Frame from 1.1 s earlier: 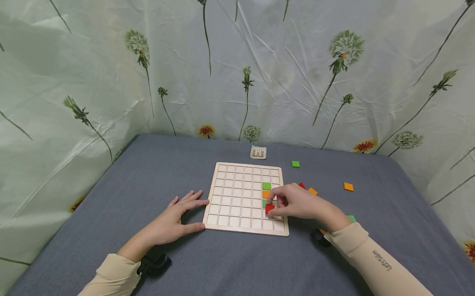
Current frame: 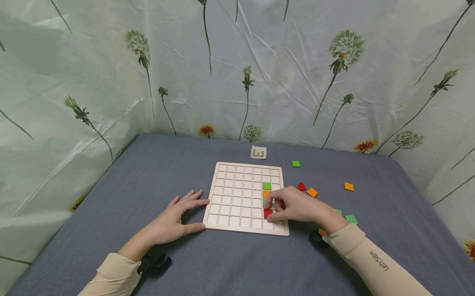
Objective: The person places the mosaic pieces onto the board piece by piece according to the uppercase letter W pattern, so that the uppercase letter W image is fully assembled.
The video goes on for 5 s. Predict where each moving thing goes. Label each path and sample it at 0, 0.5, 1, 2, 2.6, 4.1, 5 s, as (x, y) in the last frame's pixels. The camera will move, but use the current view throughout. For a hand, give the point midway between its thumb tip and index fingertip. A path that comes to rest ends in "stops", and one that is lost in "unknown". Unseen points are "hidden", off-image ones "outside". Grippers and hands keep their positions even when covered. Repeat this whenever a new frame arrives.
right hand: (266, 217) (265, 217) (264, 216) (301, 193) (327, 207) (340, 217) (334, 211)

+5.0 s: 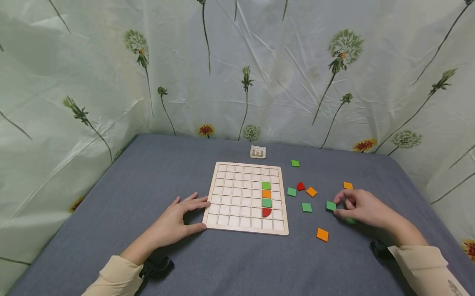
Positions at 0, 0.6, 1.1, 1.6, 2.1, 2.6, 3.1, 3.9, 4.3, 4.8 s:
green square tile: (331, 206) (306, 197) (285, 199) (269, 205) (258, 210) stops
right hand: (333, 211) (309, 202) (288, 203) (272, 209) (261, 214) (259, 217) (258, 217) (273, 203) (299, 190) (312, 192)

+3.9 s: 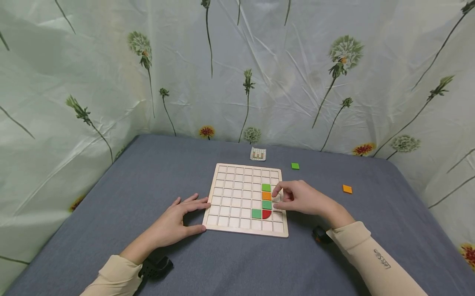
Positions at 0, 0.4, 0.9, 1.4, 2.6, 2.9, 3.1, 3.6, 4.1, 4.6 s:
orange square tile: (311, 194) (311, 194) (311, 194) (311, 193) (312, 193) (310, 192) (305, 192) (290, 196) (272, 202) (258, 207)
right hand: (273, 204) (299, 192) (312, 195) (310, 195) (313, 196) (311, 196) (306, 195) (289, 200) (272, 206) (258, 211)

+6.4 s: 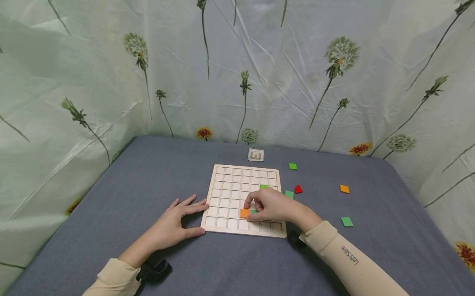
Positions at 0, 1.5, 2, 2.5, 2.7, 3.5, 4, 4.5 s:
right hand: (244, 217) (244, 217) (244, 217) (254, 210) (269, 205) (305, 211) stops

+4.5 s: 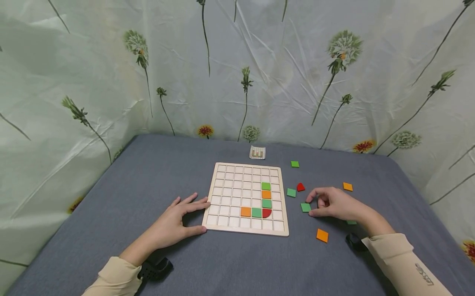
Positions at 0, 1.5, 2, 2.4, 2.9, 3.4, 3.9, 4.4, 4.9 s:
green square tile: (306, 207) (277, 195) (255, 196) (248, 200) stops
right hand: (307, 210) (279, 200) (257, 201) (249, 205) (246, 206) (246, 207) (246, 207) (256, 200) (295, 196)

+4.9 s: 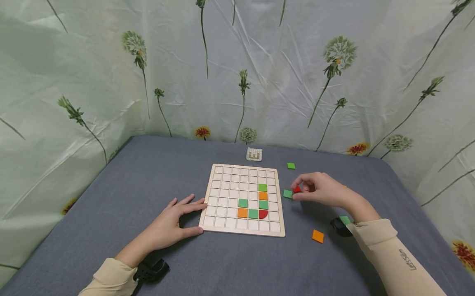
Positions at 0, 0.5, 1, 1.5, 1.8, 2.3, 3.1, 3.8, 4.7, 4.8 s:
orange square tile: (318, 236) (318, 236) (318, 236) (318, 236) (318, 236) (319, 234) (296, 214) (273, 205) (249, 194) (247, 194)
right hand: (291, 197) (312, 217) (316, 234) (317, 239) (318, 241) (318, 239) (297, 220) (274, 210) (248, 198) (247, 198)

